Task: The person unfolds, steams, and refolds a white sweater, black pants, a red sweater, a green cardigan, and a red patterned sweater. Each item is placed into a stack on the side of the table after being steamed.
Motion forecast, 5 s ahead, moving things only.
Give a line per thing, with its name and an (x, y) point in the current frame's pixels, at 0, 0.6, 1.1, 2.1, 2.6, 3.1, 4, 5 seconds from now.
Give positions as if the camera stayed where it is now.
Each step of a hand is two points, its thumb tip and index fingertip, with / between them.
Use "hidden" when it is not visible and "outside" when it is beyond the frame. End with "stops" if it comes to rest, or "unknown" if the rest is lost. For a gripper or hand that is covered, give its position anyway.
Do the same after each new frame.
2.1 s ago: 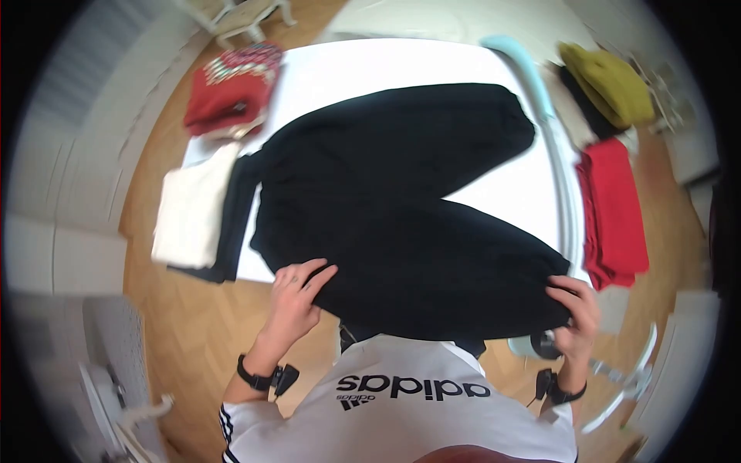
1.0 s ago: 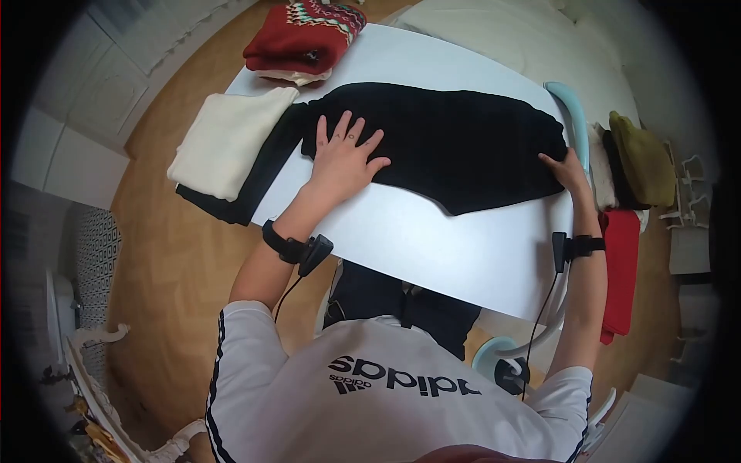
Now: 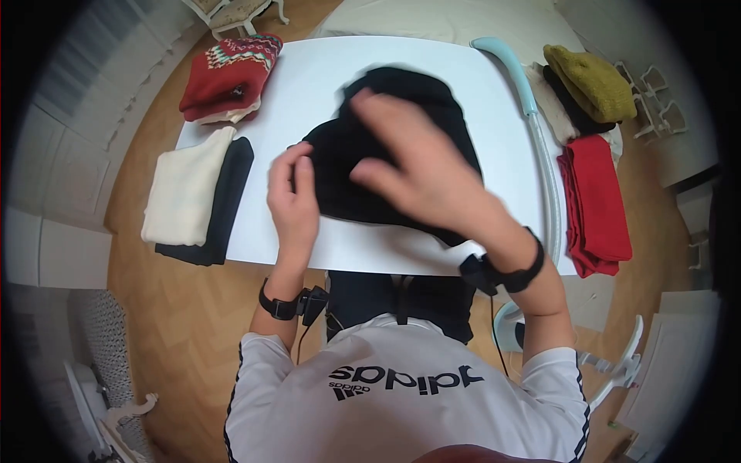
black pants: (388, 156) (403, 164) (417, 179) (616, 216) (622, 230) (604, 216) (613, 207) (613, 207)
white sweater with black lettering: (185, 191) (185, 191) (185, 191) (185, 191) (185, 191) (185, 191) (186, 187) (388, 124)
left hand: (306, 161)/(309, 150) (334, 167)/(306, 148) (333, 169)/(287, 166) (606, 173)/(586, 162) (603, 213)/(584, 182) (508, 227)/(504, 203) (209, 215)/(176, 189) (341, 161)/(347, 140)
right hand: (377, 168)/(375, 104) (438, 170)/(426, 174) (436, 199)/(419, 185) (634, 245)/(625, 237) (628, 188)/(643, 179) (605, 161)/(632, 151) (488, 215)/(486, 200) (473, 216)/(470, 195)

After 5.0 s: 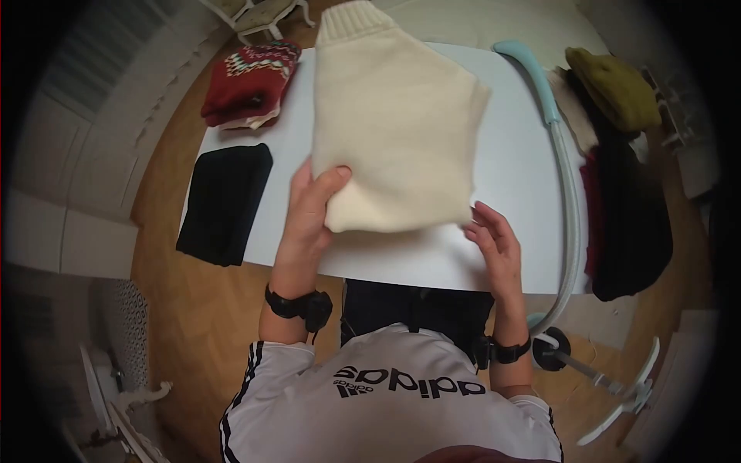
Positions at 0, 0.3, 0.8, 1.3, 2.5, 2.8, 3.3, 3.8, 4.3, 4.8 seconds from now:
white sweater with black lettering: (396, 133) (451, 200) (416, 175) (414, 186) (405, 191) stops
light blue steamer head with hose: (529, 67) (529, 67) (529, 67) (529, 67) (529, 67) (529, 67) (526, 61) (526, 50) (446, 158) (575, 188)
left hand: (344, 171)/(353, 150) (414, 225)/(410, 189) (328, 191)/(308, 176) (361, 184)/(343, 156) (367, 198)/(369, 176) (387, 204)/(379, 157) (369, 166)/(358, 133) stops
right hand: (483, 229)/(482, 207) (489, 226)/(487, 199) (488, 225)/(512, 192) (514, 218)/(521, 196) (496, 228)/(501, 207) (439, 243)/(445, 188) (516, 100)/(523, 91) (537, 82)/(547, 84) (501, 210)/(497, 157) (592, 259)/(605, 219)

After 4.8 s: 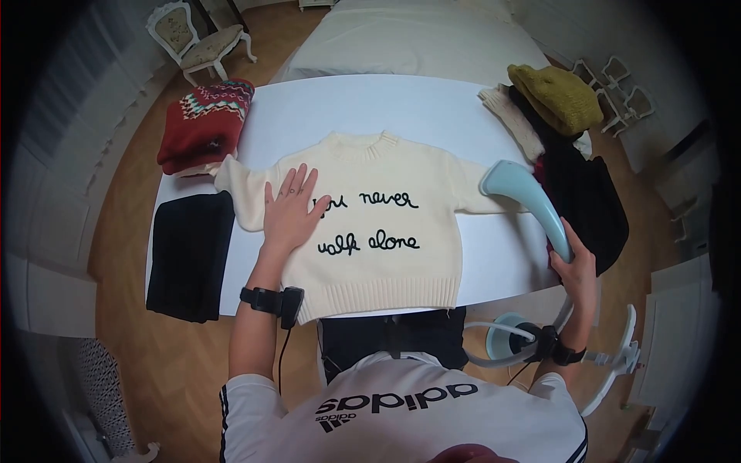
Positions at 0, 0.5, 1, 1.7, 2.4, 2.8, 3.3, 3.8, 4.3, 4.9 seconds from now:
white sweater with black lettering: (370, 222) (370, 222) (370, 222) (380, 221) (391, 226) (381, 228) (374, 230) (390, 226) stops
light blue steamer head with hose: (527, 194) (382, 217) (406, 258) (421, 183) (418, 174) (326, 174) (315, 178) (470, 125) (457, 75) (464, 81)
right hand: (554, 255)/(561, 218) (456, 270)/(450, 224) (489, 315)/(483, 270) (485, 268)/(488, 215) (483, 256)/(484, 206) (407, 233)/(400, 182) (403, 245)/(394, 189) (503, 206)/(516, 165) (468, 103)/(479, 98) (479, 118)/(494, 108)

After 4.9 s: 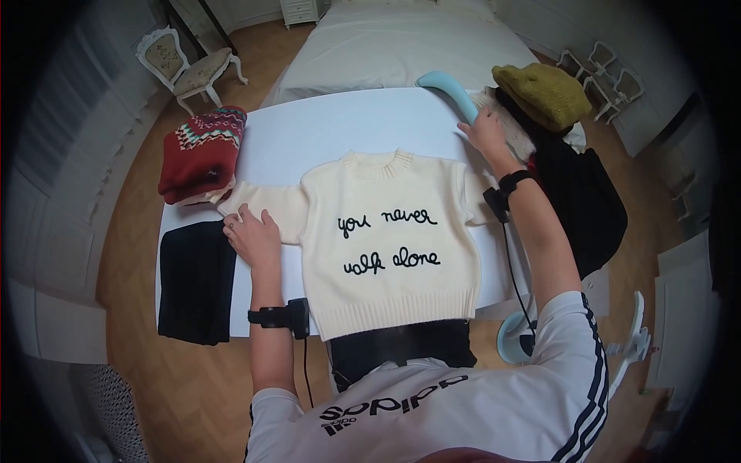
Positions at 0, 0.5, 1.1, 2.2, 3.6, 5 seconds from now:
white sweater with black lettering: (389, 241) (389, 241) (346, 247) (358, 250) (396, 239) (613, 192)
light blue steamer head with hose: (449, 89) (463, 104) stops
left hand: (264, 214)/(244, 208) (257, 212)/(236, 199) (325, 233)/(328, 196) (316, 243)/(315, 231) (337, 279)/(320, 240) (579, 113)/(572, 96)
right hand: (468, 124)/(482, 112) (486, 220)/(491, 209) (447, 222)/(450, 212) (449, 146)/(477, 119) (472, 249)/(467, 222) (643, 233)/(630, 216)

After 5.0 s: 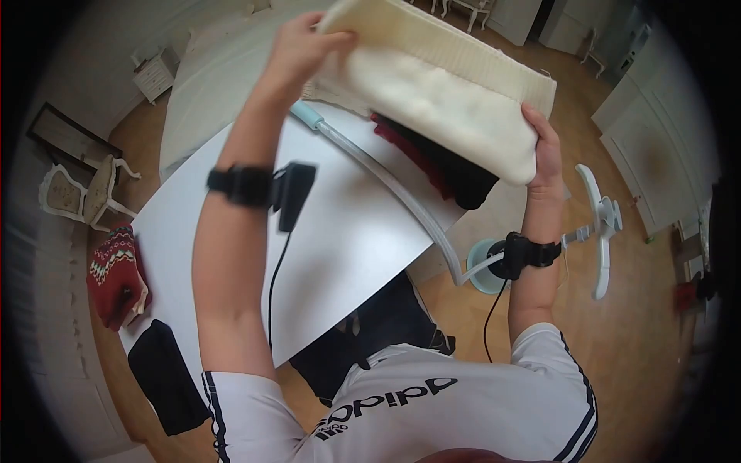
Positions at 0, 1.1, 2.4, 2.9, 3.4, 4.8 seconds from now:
white sweater with black lettering: (440, 93) (466, 103) (446, 111) stops
black pants: (167, 377) (167, 377) (167, 372) (219, 320) (254, 278) (248, 275)
left hand: (343, 44)/(336, 32) (403, 49)/(387, 51) (198, 393)/(164, 382) (240, 374)/(222, 352) (204, 320)/(191, 313) (243, 302)/(221, 283)
right hand: (521, 109)/(496, 101) (517, 136)/(533, 137) (307, 255)/(298, 242) (294, 297)/(276, 283) (265, 316)/(236, 283) (284, 236)/(275, 219)

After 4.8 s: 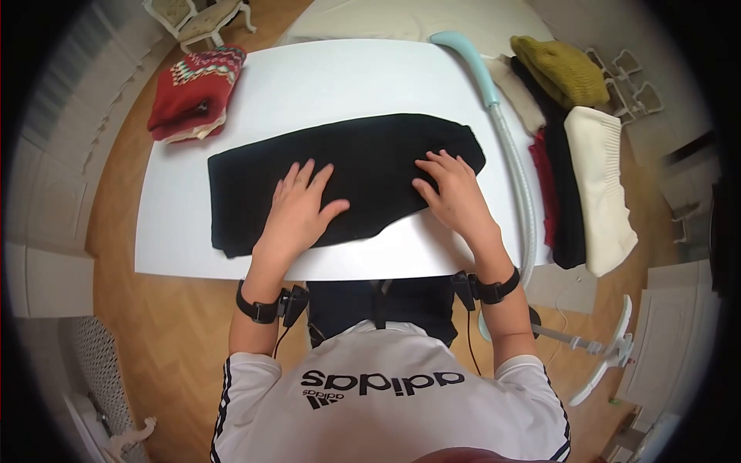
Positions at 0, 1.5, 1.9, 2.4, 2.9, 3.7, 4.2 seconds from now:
light blue steamer head with hose: (470, 59) (296, 176) (481, 150) (494, 53) (460, 48) (472, 55) (472, 55)
left hand: (338, 203)/(324, 168) (218, 238)/(207, 218) (220, 236)/(217, 214) (227, 227)/(216, 216) (233, 228)/(216, 217) (231, 205)/(205, 183) (239, 167)/(248, 147)
right hand: (425, 174)/(426, 153) (401, 185)/(370, 152) (554, 217)/(553, 181) (512, 117)/(525, 106) (470, 86)/(489, 81) (448, 123)/(451, 98) (469, 167)/(470, 152)

